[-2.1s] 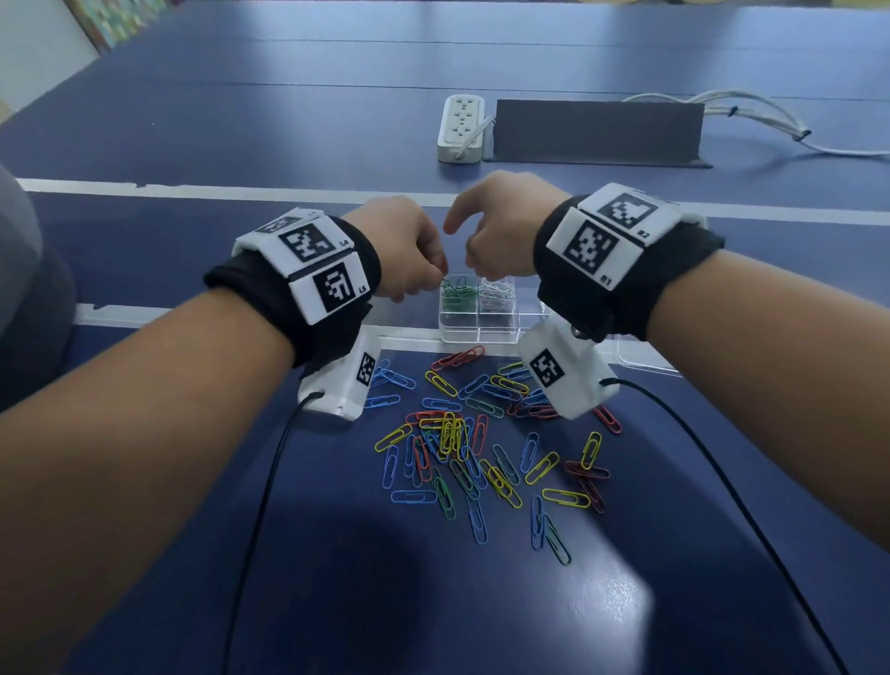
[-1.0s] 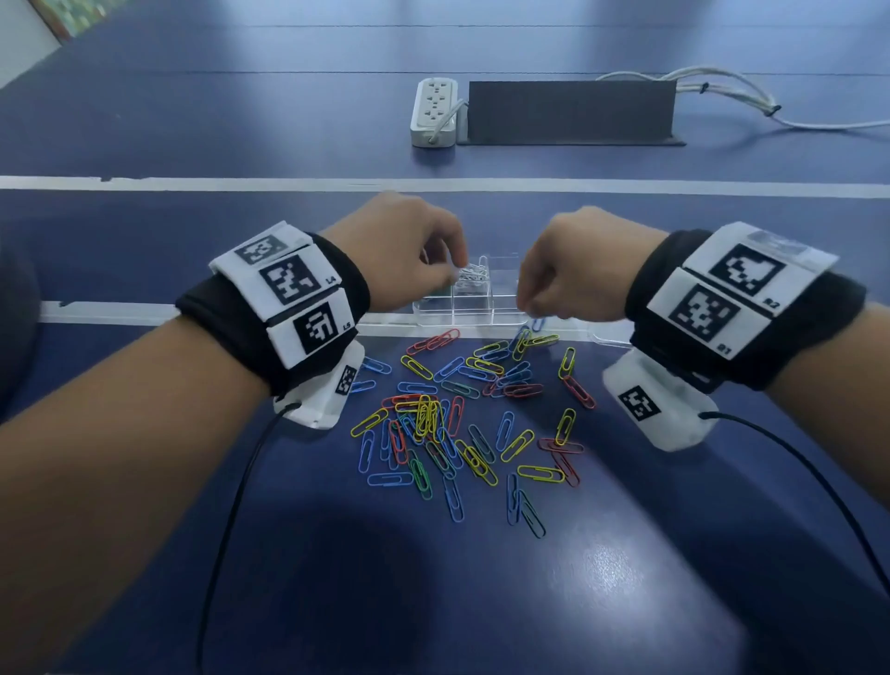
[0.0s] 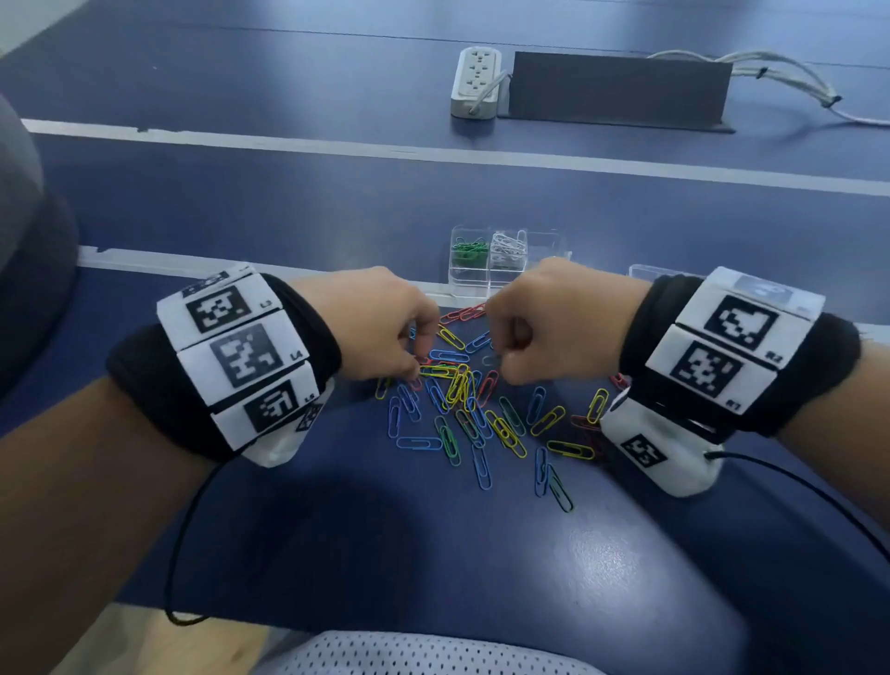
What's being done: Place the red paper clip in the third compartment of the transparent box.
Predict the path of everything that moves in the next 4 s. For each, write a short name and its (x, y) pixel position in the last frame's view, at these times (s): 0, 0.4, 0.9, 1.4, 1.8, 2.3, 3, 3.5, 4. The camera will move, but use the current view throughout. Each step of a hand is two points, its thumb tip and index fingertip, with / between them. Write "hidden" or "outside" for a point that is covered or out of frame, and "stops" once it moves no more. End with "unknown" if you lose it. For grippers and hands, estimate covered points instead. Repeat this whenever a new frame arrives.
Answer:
green paper clip: (448, 438) (448, 438) (448, 438) (448, 438) (448, 438) (455, 440) (474, 433) (465, 386) (455, 336)
left hand: (428, 373)/(423, 356) (436, 375)/(436, 373) (464, 356)/(459, 347) (433, 334)/(436, 336) (428, 376)/(424, 386) (457, 440)/(462, 430) (491, 446)/(468, 417) (472, 409)/(460, 411) (455, 339)/(449, 349)
right hand: (492, 359)/(494, 356) (483, 358)/(432, 381) (507, 349)/(507, 367) (516, 391)/(494, 397) (503, 369)/(498, 396) (456, 435)/(473, 431) (531, 406)/(502, 423) (544, 498)/(575, 478) (559, 471)/(571, 473)

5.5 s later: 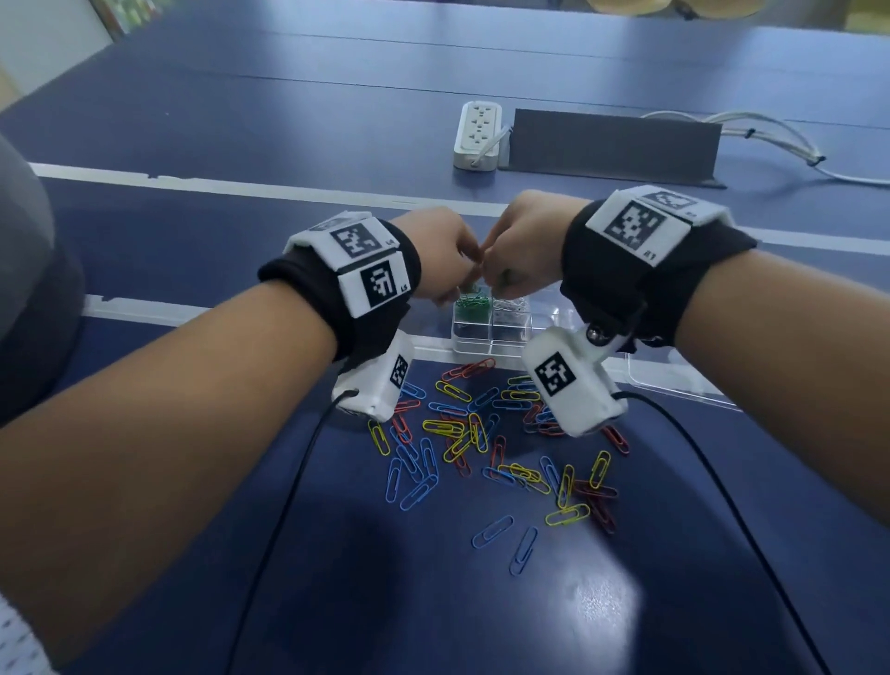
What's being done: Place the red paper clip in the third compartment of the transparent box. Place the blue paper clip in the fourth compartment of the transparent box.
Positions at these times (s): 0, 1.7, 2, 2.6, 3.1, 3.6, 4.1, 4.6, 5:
left hand: (468, 266)/(483, 282) (466, 294)/(474, 272) (465, 292)/(492, 277) (486, 303)/(501, 295) (468, 370)/(453, 369) (425, 399)/(413, 388) (408, 390)/(400, 397) (406, 374)/(404, 390) (404, 419)/(393, 416)

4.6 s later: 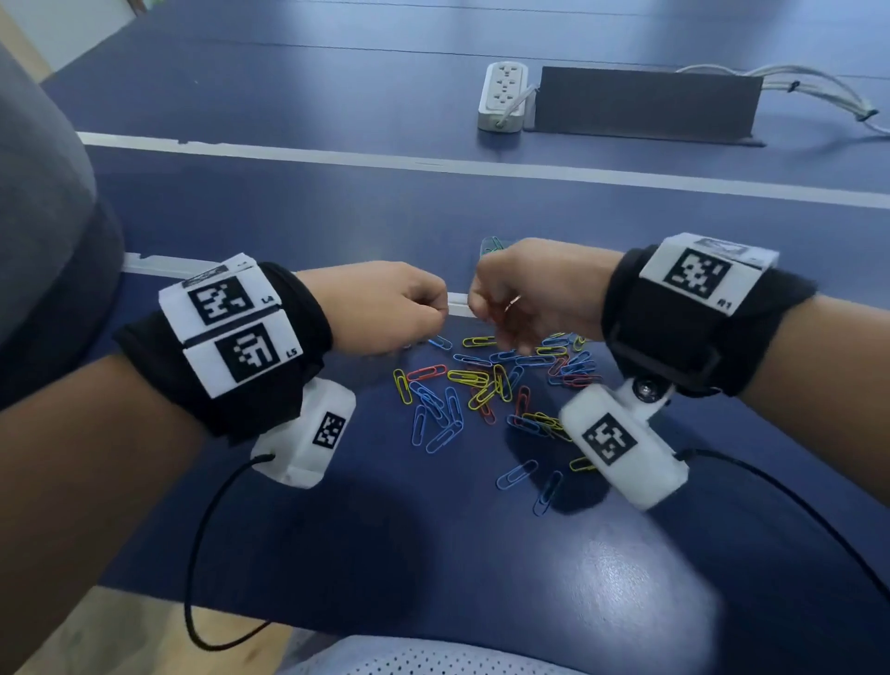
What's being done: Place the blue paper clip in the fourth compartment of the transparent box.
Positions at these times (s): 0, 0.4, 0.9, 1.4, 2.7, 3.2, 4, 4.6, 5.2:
left hand: (430, 322)/(429, 336) (428, 369)/(417, 365) (446, 363)/(429, 359) (439, 362)/(430, 364) (491, 363)/(494, 367) (496, 420)/(500, 408) (499, 399)/(497, 406) (499, 381)/(493, 377) (520, 258)/(521, 263)
right hand: (491, 300)/(487, 320) (448, 363)/(456, 353) (465, 348)/(472, 349) (476, 359)/(500, 360) (529, 405)/(544, 402) (536, 286)/(520, 286) (489, 246)/(447, 242) (519, 275)/(492, 273) (573, 388)/(553, 370)

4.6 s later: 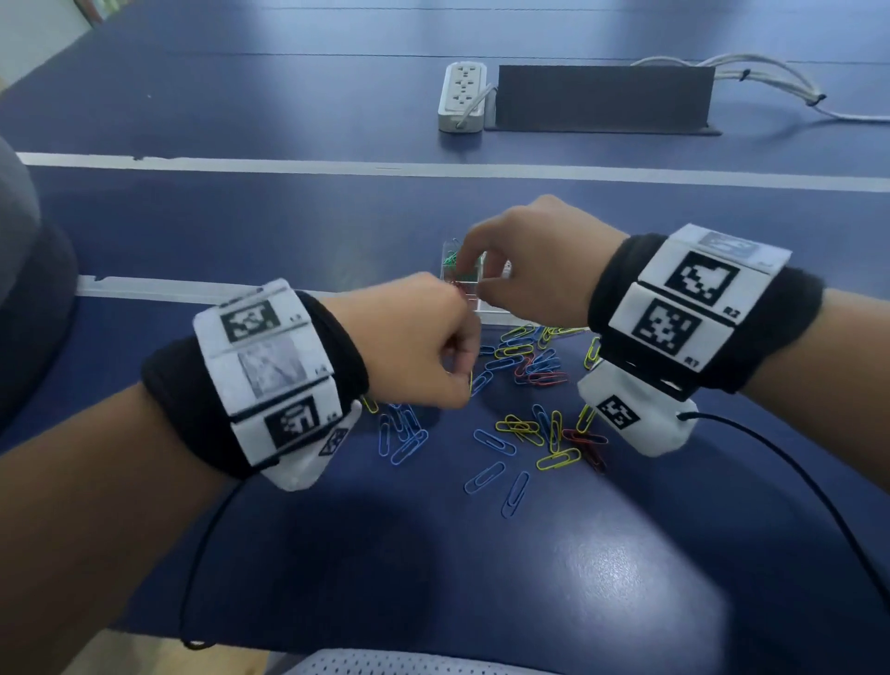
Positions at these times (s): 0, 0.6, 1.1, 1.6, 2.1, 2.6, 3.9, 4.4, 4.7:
bunch of red paper clips: (588, 445) (588, 445) (588, 445) (588, 445) (588, 445) hidden (459, 287) stops
left hand: (462, 385)/(456, 381) (480, 260)/(482, 265) (484, 254)/(513, 247) (552, 352)/(530, 351) (518, 344)/(513, 349) (482, 276)/(504, 278) (443, 280)/(438, 259) (439, 264)/(435, 267) (447, 262)/(432, 270)
right hand: (477, 278)/(452, 277) (539, 387)/(519, 370) (556, 323)/(532, 334) (578, 383)/(582, 378) (598, 383)/(603, 384) (572, 446)/(568, 442) (451, 243)/(441, 246) (471, 236)/(441, 252) (474, 249)/(437, 267)

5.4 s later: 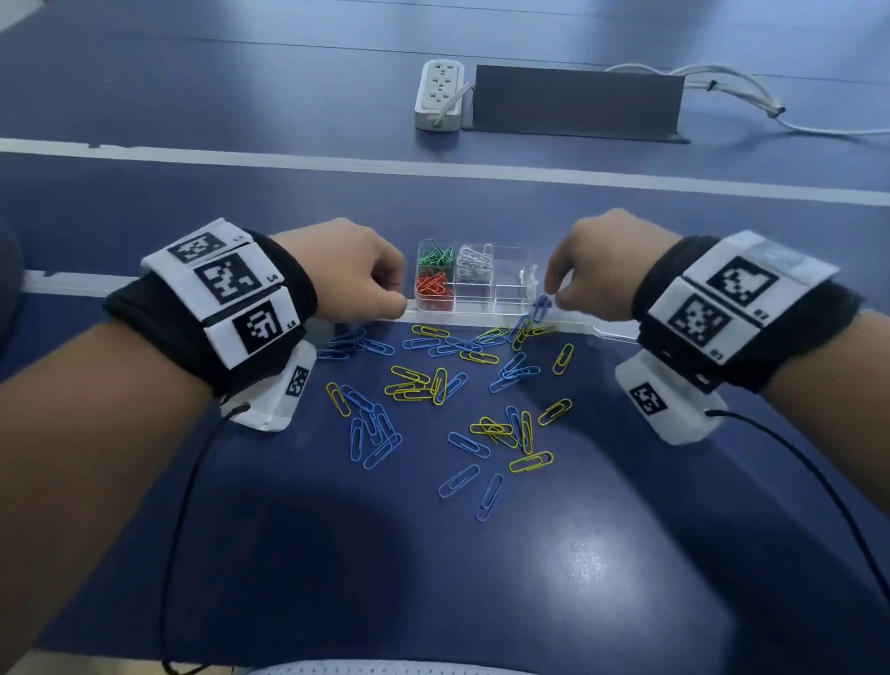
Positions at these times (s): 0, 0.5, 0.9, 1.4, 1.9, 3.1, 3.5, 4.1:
left hand: (405, 300)/(388, 307) (430, 326)/(425, 331) (440, 338)/(440, 333) (450, 345)/(439, 343) (431, 327)/(449, 337) (443, 356)/(435, 353) (436, 364)/(426, 359) (462, 339)/(476, 352)
right hand: (562, 289)/(543, 298) (548, 317)/(536, 326) (534, 328)/(504, 327) (464, 336)/(452, 336) (512, 339)/(495, 341) (502, 343)/(486, 346) (518, 365)/(522, 364) (523, 350)/(505, 366)

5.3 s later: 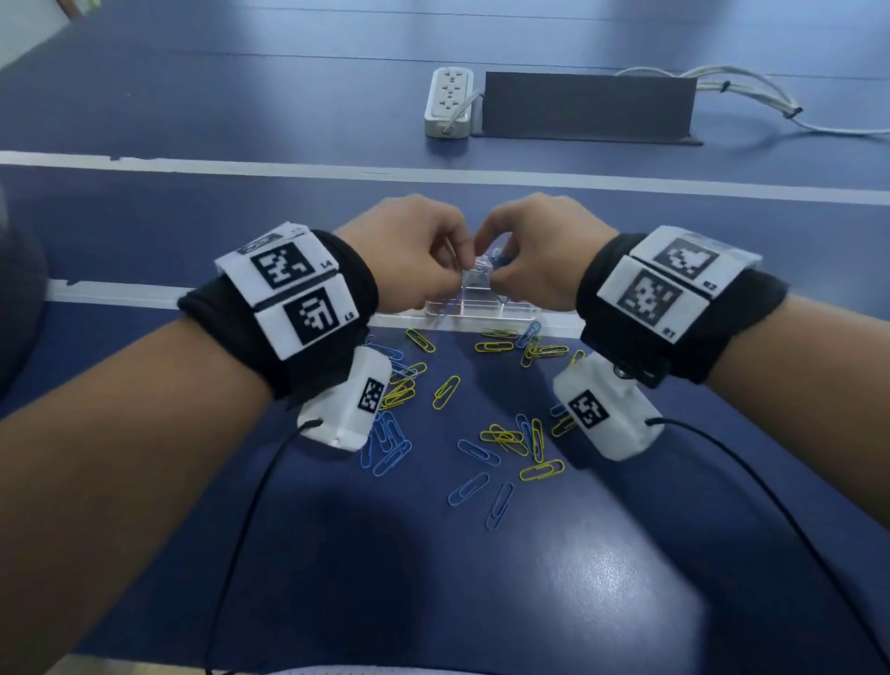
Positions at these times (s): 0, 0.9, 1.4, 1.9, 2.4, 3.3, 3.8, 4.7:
bunch of blue paper clips: (492, 259) (478, 289) stops
blue paper clips: hidden hidden (367, 350) (373, 351) (376, 345) (382, 334) hidden hidden
left hand: (451, 279)/(473, 271) (494, 237)/(511, 233) (403, 334)/(403, 331) (377, 349)/(372, 345) (362, 325)/(363, 331) (378, 336)/(396, 336) (489, 255)/(503, 249) (483, 280)/(493, 277)
right hand: (492, 269)/(466, 249) (572, 253)/(527, 229) (534, 320)/(510, 324) (511, 337)/(505, 340) (376, 345)/(376, 347) (470, 254)/(455, 258) (501, 240)/(488, 243) (565, 372)/(538, 384)

